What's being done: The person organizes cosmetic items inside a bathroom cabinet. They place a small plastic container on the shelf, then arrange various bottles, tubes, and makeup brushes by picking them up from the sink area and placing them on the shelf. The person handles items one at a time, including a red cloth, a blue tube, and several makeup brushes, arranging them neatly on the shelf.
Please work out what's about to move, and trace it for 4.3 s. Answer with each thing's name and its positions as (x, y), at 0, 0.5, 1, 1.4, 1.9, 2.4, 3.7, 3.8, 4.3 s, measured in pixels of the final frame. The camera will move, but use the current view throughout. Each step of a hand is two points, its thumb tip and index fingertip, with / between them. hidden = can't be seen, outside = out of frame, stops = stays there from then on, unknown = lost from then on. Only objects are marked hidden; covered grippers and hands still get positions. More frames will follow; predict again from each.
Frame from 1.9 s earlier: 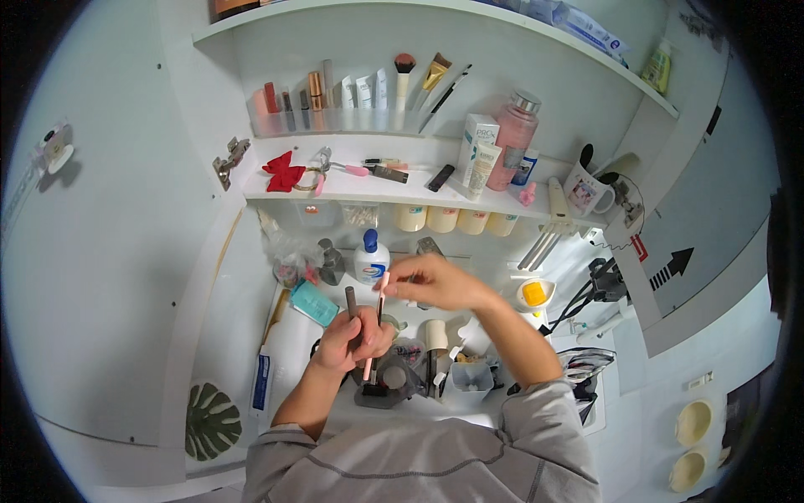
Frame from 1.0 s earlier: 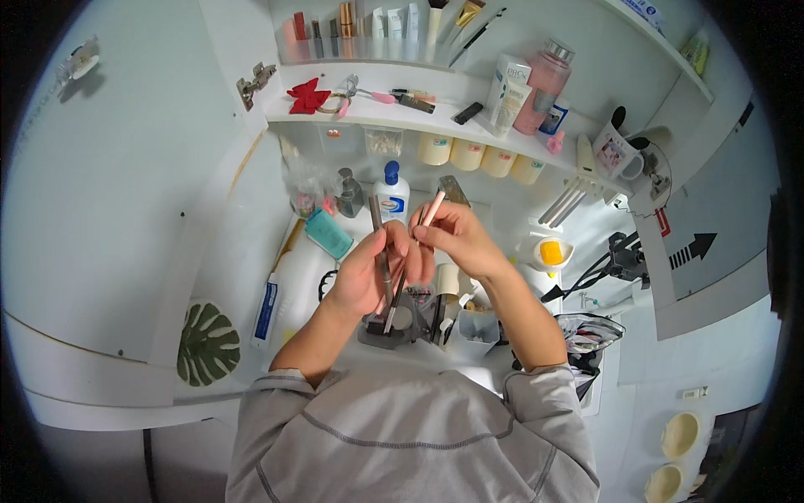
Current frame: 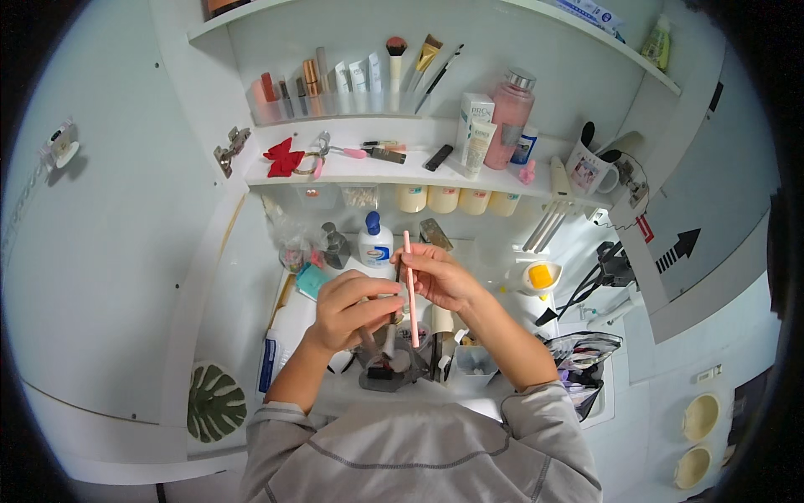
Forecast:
pink cosmetic pencil: (411, 288) (376, 266) (355, 260) (340, 273) (343, 273) (342, 276) (308, 220) (308, 222) (300, 232)
brown cosmetic pencil: (368, 340) (359, 304) (337, 284) (325, 297) (328, 297) (327, 296) (317, 273) (318, 274) (298, 263)
thin black makeup brush with silver ferrule: (397, 282) (395, 265) (426, 133) (445, 56) (456, 54) (445, 61) hidden hidden (352, 214)
left hand: (394, 307)/(399, 298) (389, 290)/(396, 293) (354, 261)/(377, 274) (340, 276)/(361, 285) (343, 275)/(364, 288) (342, 278)/(362, 289) (345, 249)/(342, 247) (345, 250)/(342, 248) (303, 243)/(308, 247)
right hand: (405, 252)/(394, 257) (400, 246)/(393, 213) (438, 129)/(440, 120) (442, 57)/(448, 53) (461, 54)/(465, 42) (468, 37)/(466, 36) (358, 258)/(359, 250) (358, 259)/(358, 250) (405, 192)/(380, 183)

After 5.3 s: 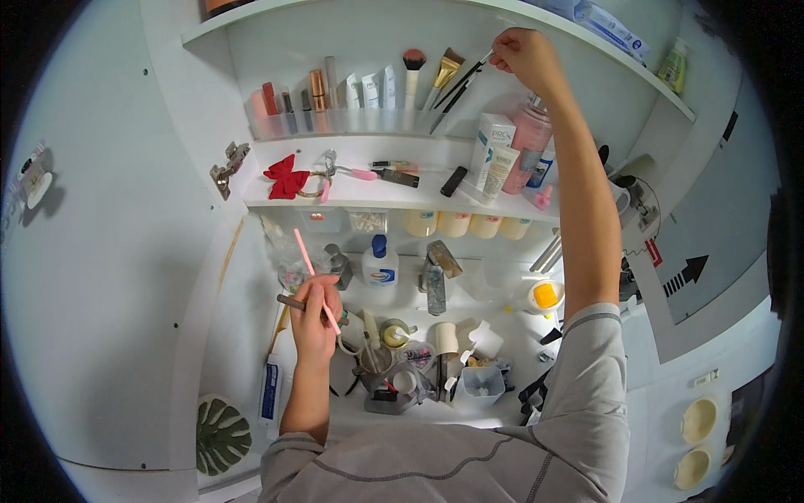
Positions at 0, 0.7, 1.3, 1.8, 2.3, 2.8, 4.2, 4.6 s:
pink cosmetic pencil: (315, 280) (326, 283) (405, 297) (429, 293) (460, 182) (456, 71) (352, 274) (350, 278)
brown cosmetic pencil: (310, 309) (315, 314) (374, 344) (378, 346) (369, 342) (346, 333) (343, 317) (340, 315)
thin black makeup brush with silver ferrule: (464, 79) (454, 98) stops
gold flat makeup brush: (443, 75) (443, 75) (443, 75) (443, 75) (443, 75) (443, 75) (429, 59) (407, 76)
left hand: (317, 284)/(335, 280) (334, 297)/(345, 283) (405, 333)/(409, 297) (405, 327)/(425, 316) (388, 317)/(406, 317) (363, 316)/(379, 315) (361, 295)/(372, 289) (358, 296)/(369, 290)
right hand: (492, 47)/(492, 48) (497, 47)/(497, 39) (426, 268)/(413, 256) (446, 256)/(439, 256) (505, 137)/(496, 138) (485, 36)/(482, 38) (442, 32)/(442, 20) (414, 56)/(407, 44)

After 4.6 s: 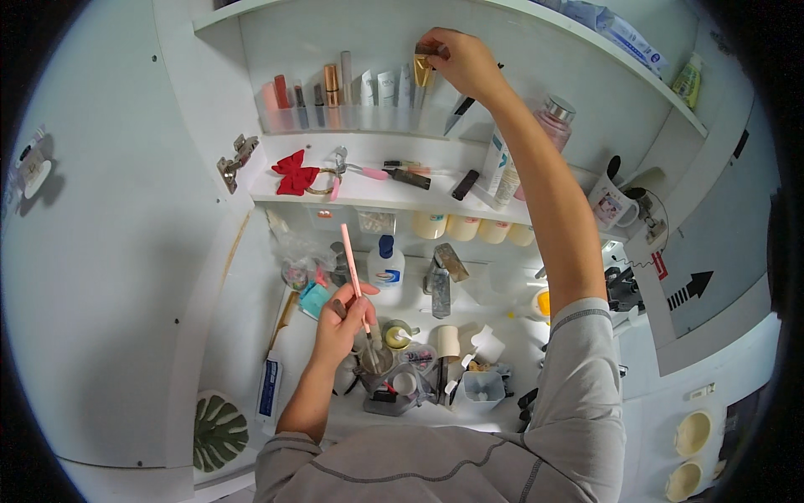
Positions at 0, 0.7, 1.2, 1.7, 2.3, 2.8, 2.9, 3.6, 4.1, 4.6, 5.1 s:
pink cosmetic pencil: (356, 278) (378, 275) (470, 96) (452, 90) stops
brown cosmetic pencil: (344, 316) (363, 321) (345, 273) (346, 296) (352, 298) (402, 279) (407, 287) (407, 222) (394, 256) (475, 79) (442, 93)
left hand: (364, 297)/(375, 292) (384, 298)/(397, 289) (374, 261)/(385, 244) (368, 278)/(383, 269) (376, 285)/(385, 262) (423, 295)/(452, 263) (429, 298)/(458, 274) (370, 249)/(376, 230) (397, 261)/(395, 252) (360, 247)/(352, 220) (354, 270)/(359, 255)
right hand: (430, 55)/(422, 44) (450, 177)/(432, 150) (500, 69)/(493, 72) (471, 56)/(471, 58) (492, 51)/(492, 42) (417, 241)/(404, 230) (414, 254)/(403, 245) (461, 213)/(460, 204) (422, 268)/(409, 245) (476, 79)/(491, 47) (460, 71)/(456, 48)

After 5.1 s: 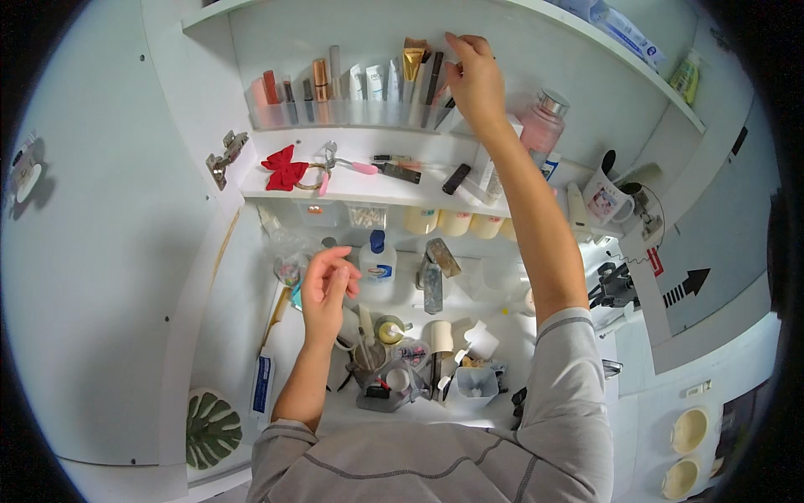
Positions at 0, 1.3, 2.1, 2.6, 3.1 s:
left hand: (344, 266)/(349, 251) (377, 390)/(381, 376) (369, 383)/(365, 381) (369, 380)/(370, 370) (370, 384)/(376, 371)
right hand: (453, 65)/(449, 41) (447, 420)/(441, 408) (412, 405)/(403, 396) (434, 403)/(427, 400) (400, 394)/(390, 387)

